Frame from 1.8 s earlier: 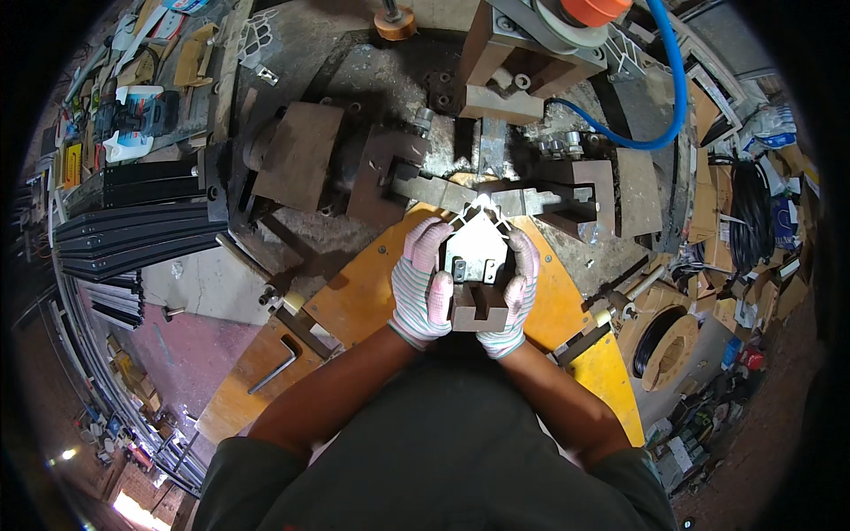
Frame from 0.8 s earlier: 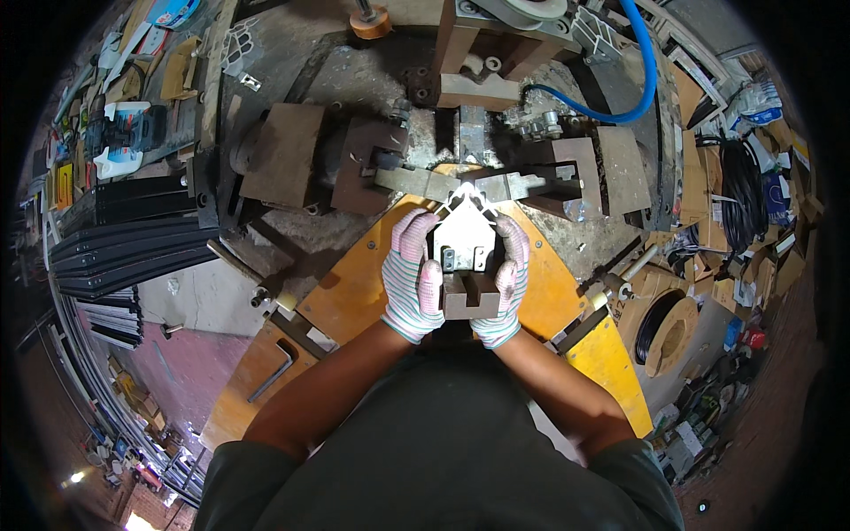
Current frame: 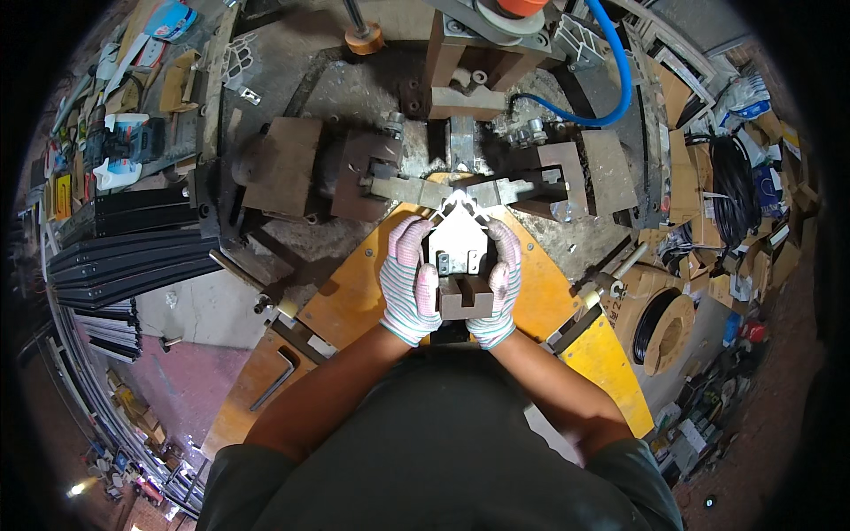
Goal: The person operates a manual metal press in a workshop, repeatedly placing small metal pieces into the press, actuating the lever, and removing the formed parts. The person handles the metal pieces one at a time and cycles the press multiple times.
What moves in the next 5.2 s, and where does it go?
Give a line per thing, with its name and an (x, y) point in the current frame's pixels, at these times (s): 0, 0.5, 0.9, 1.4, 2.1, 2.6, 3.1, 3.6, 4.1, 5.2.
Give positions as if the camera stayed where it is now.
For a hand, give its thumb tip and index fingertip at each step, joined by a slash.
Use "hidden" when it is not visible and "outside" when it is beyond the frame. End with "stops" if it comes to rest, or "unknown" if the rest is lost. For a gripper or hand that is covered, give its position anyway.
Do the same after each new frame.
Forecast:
large L-shaped hex key: (276, 381) (276, 381) (276, 381) (276, 381) (276, 381) (276, 381) (276, 381) (276, 381) (276, 381) (276, 348)
left hand: (434, 269)/(424, 221) (436, 266)/(426, 222) (438, 268)/(426, 221) (438, 267)/(427, 221) (428, 236)/(425, 215) (420, 194)/(414, 198) (428, 193)/(418, 195) (433, 190)/(423, 195) (433, 188)/(428, 188) (284, 356)/(279, 343)

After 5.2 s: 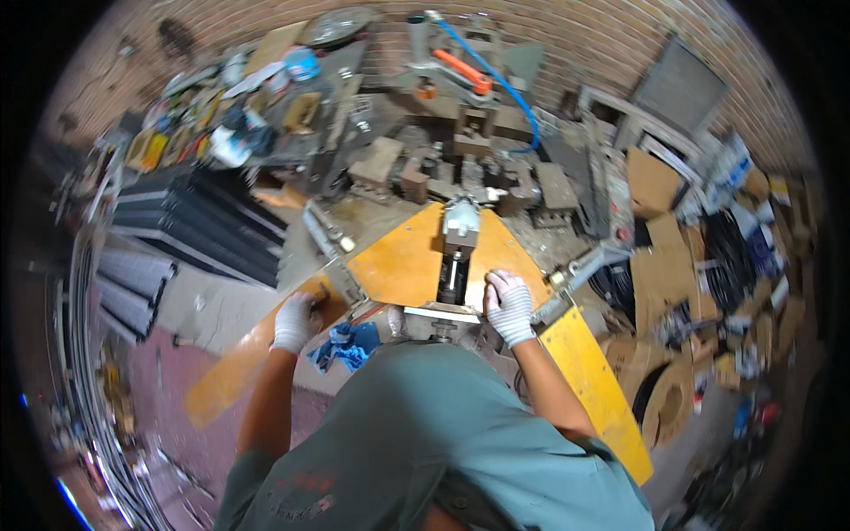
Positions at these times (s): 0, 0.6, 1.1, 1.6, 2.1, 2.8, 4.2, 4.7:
large L-shaped hex key: (312, 303) (299, 256) (291, 222) (297, 201) (294, 215) (290, 225) (301, 129) (308, 131)
left hand: (314, 314)/(315, 304) (290, 219)/(295, 219) (309, 164)/(314, 170) (309, 172)/(318, 173) (311, 172)/(316, 177) (311, 176)/(315, 192) (311, 154)/(305, 166) (316, 155)/(306, 167)
right hand: (491, 288)/(490, 278) (499, 288)/(502, 275) (507, 287)/(509, 273) (509, 289)/(511, 274) (508, 291)/(513, 275) (507, 291)/(512, 274) (506, 295)/(513, 279) (502, 292)/(505, 273)

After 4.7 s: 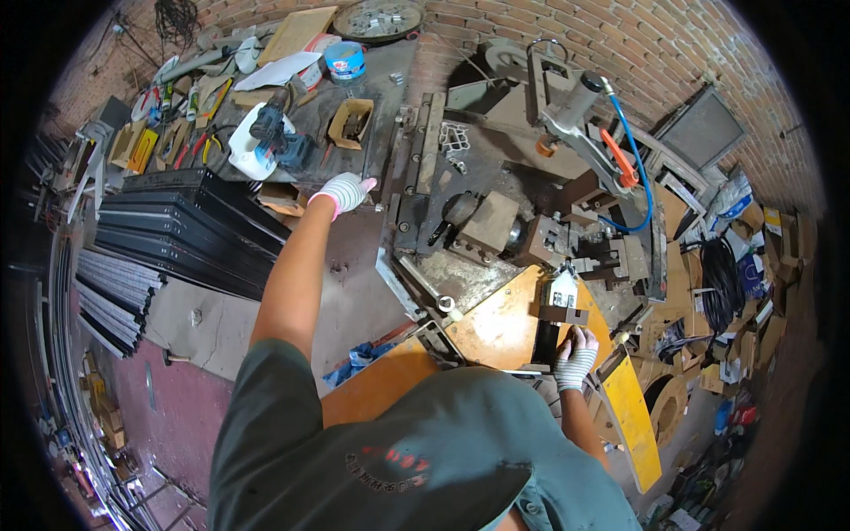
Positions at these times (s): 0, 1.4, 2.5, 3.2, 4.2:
large L-shaped hex key: (368, 151) hidden (550, 338) (561, 350) (661, 356)
left hand: (375, 180)/(355, 191) (370, 207)/(351, 223) (389, 196)/(381, 196) (362, 187)/(354, 210) (457, 255)/(454, 279)
right hand: (570, 343)/(576, 327) (575, 328)/(579, 321) (568, 339)/(550, 356) (570, 359)/(554, 375) (678, 319)/(681, 308)

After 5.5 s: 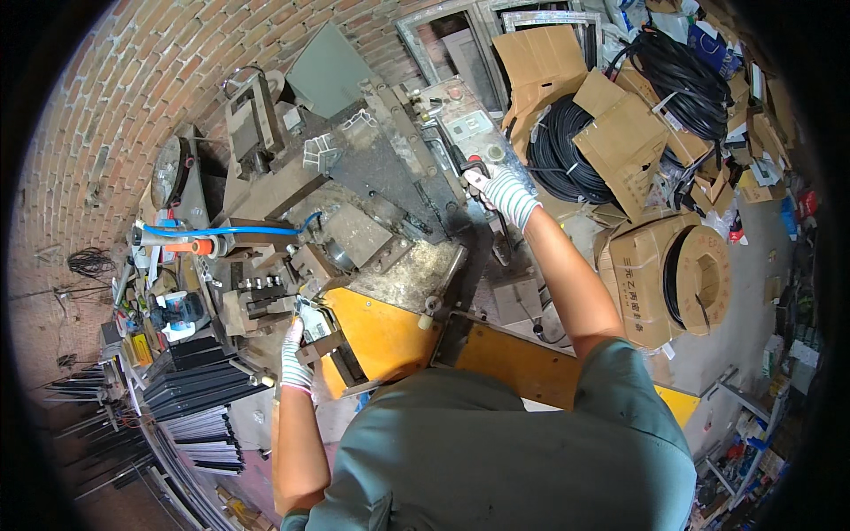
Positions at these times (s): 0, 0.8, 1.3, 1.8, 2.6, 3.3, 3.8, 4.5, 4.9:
large L-shaped hex key: (494, 212) (510, 222) (512, 221) (516, 220) (494, 163) (513, 150) (389, 352) (502, 376) (484, 388)
left hand: (298, 320)/(307, 315) (294, 317)/(305, 313) (295, 319)/(305, 314) (297, 319)/(305, 313) (301, 318)/(311, 311) (308, 313)/(317, 307) (316, 304)/(327, 302) (319, 292)/(330, 294) (319, 292)/(329, 295)
right hand: (464, 172)/(469, 183) (481, 169)/(477, 169) (478, 170)/(471, 171) (476, 168)/(473, 178) (489, 140)/(490, 146) (545, 109)/(539, 115) (511, 348)/(497, 321) (571, 370)/(569, 358) (546, 239)/(547, 217)

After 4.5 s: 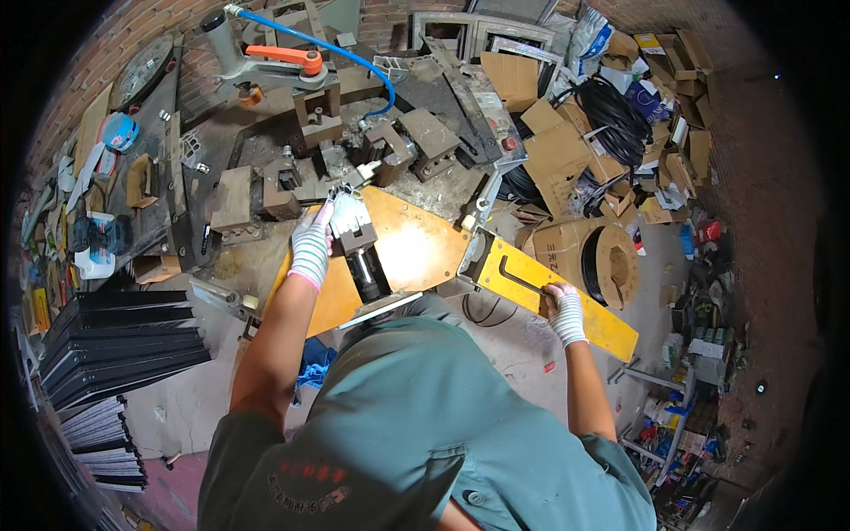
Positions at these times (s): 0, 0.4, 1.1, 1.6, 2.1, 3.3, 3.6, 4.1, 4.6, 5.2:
aluminium corner bracket: (343, 192) (343, 192) (339, 191) (338, 190) (338, 191) (348, 223) (344, 215) (339, 200) (338, 194) (338, 192)
left hand: (327, 202)/(331, 212) (327, 204)/(331, 212) (324, 209)/(327, 217) (324, 208)/(328, 220) (330, 207)/(331, 216) (338, 239)/(340, 242) (336, 230)/(339, 230) (331, 217)/(334, 216) stops
right hand: (550, 298)/(549, 286) (535, 190)/(538, 173) (509, 144)/(509, 134) (507, 122)/(507, 112) (399, 198)/(393, 201) (372, 230)/(367, 236) (370, 221)/(366, 227) (367, 205)/(361, 209) stops

